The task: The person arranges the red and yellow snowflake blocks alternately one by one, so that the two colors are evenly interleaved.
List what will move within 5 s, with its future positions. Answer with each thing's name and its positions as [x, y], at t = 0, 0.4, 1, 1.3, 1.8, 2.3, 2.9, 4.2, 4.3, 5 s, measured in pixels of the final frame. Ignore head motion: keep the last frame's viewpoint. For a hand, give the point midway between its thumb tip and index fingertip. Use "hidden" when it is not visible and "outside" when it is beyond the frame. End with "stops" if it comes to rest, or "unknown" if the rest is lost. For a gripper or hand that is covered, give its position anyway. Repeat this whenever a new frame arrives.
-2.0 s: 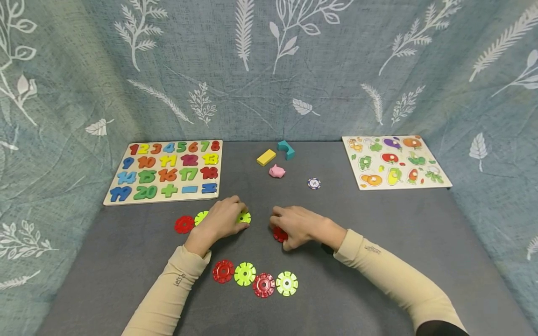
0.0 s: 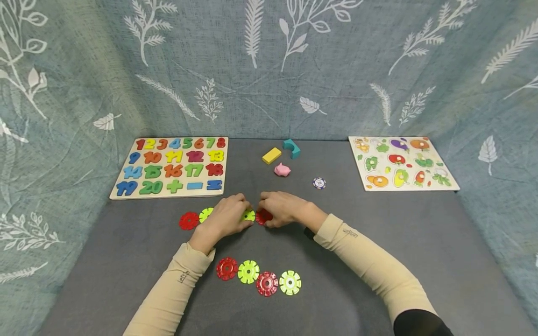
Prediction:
left hand: [242, 216] [243, 215] [248, 214] [257, 215] [262, 215] stops
right hand: [252, 217] [252, 216] [256, 214] [263, 207] [269, 205] [276, 210] [296, 227] [329, 246] [330, 247] [330, 243]

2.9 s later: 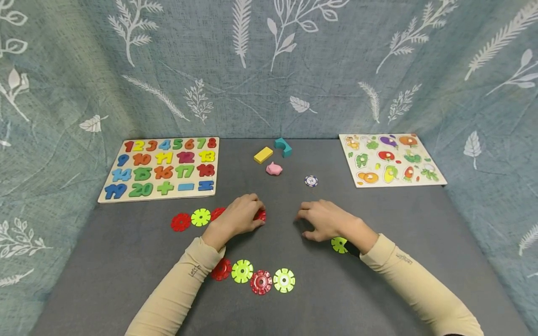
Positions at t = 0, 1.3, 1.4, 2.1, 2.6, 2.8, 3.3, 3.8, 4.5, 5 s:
yellow snowflake block: [340, 245] [336, 244] [336, 244] [334, 239] [320, 229] [312, 225] [294, 216] [282, 215] [274, 213] [273, 214]
right hand: [288, 225] [321, 244] [322, 245] [322, 241] [306, 231] [298, 226] [280, 217] [269, 215] [263, 214] [262, 215]

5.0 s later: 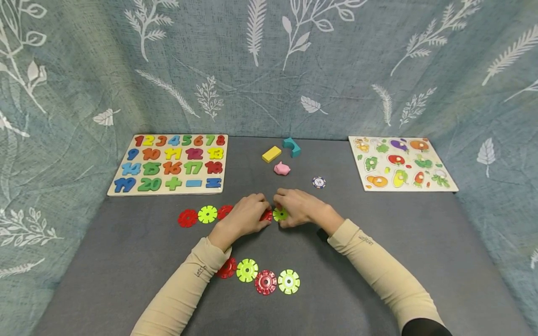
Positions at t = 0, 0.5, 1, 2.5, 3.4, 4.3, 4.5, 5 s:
left hand: [260, 214] [260, 214] [260, 214] [272, 213] stops
right hand: [269, 215] [269, 215] [269, 214] [281, 233] [257, 281] stops

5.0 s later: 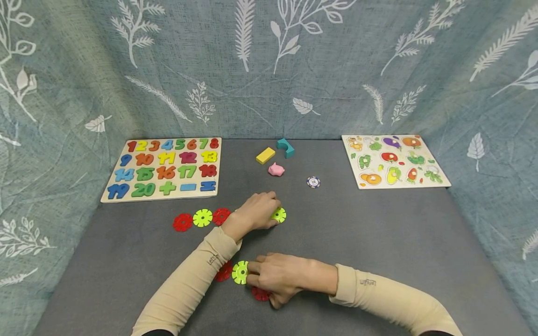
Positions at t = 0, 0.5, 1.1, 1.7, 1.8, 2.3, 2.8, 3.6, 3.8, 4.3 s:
red snowflake block: [261, 293] [273, 279] [303, 247] [303, 222] [301, 219] [295, 213] stops
left hand: [268, 215] [268, 215] [268, 215] [268, 215] [267, 215] [268, 215] [268, 215] [282, 212] stops
right hand: [252, 286] [264, 277] [293, 245] [292, 223] [290, 220] [282, 213] [281, 213] [290, 218] [292, 223] [277, 270]

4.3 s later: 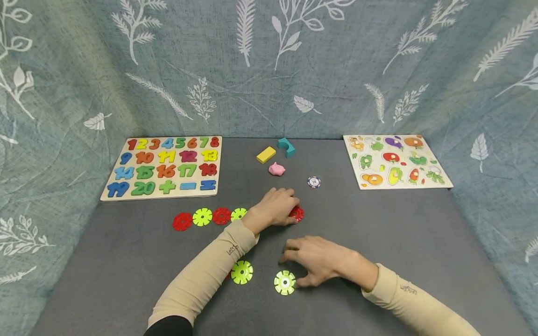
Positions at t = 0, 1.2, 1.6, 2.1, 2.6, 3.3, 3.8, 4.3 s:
yellow snowflake block: [285, 282] [280, 293] [280, 293] [290, 280] [313, 250] [319, 216] [313, 210] [311, 211]
right hand: [277, 270] [270, 289] [270, 289] [279, 276] [302, 249] [306, 218] [300, 212] [300, 212]

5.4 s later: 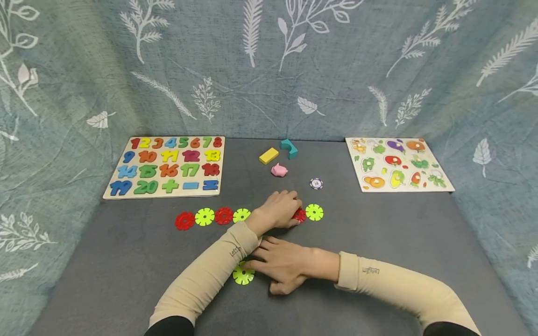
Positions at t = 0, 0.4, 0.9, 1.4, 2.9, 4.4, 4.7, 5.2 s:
red snowflake block: hidden hidden [244, 279] [250, 280] [252, 297] [331, 238] [337, 220] [336, 212]
yellow snowflake block: [243, 273] [243, 273] [265, 279] [270, 278] hidden [272, 277] stops
right hand: [246, 272] [233, 280] [251, 286] [256, 284] [245, 291] [320, 236] [326, 219] [323, 212]

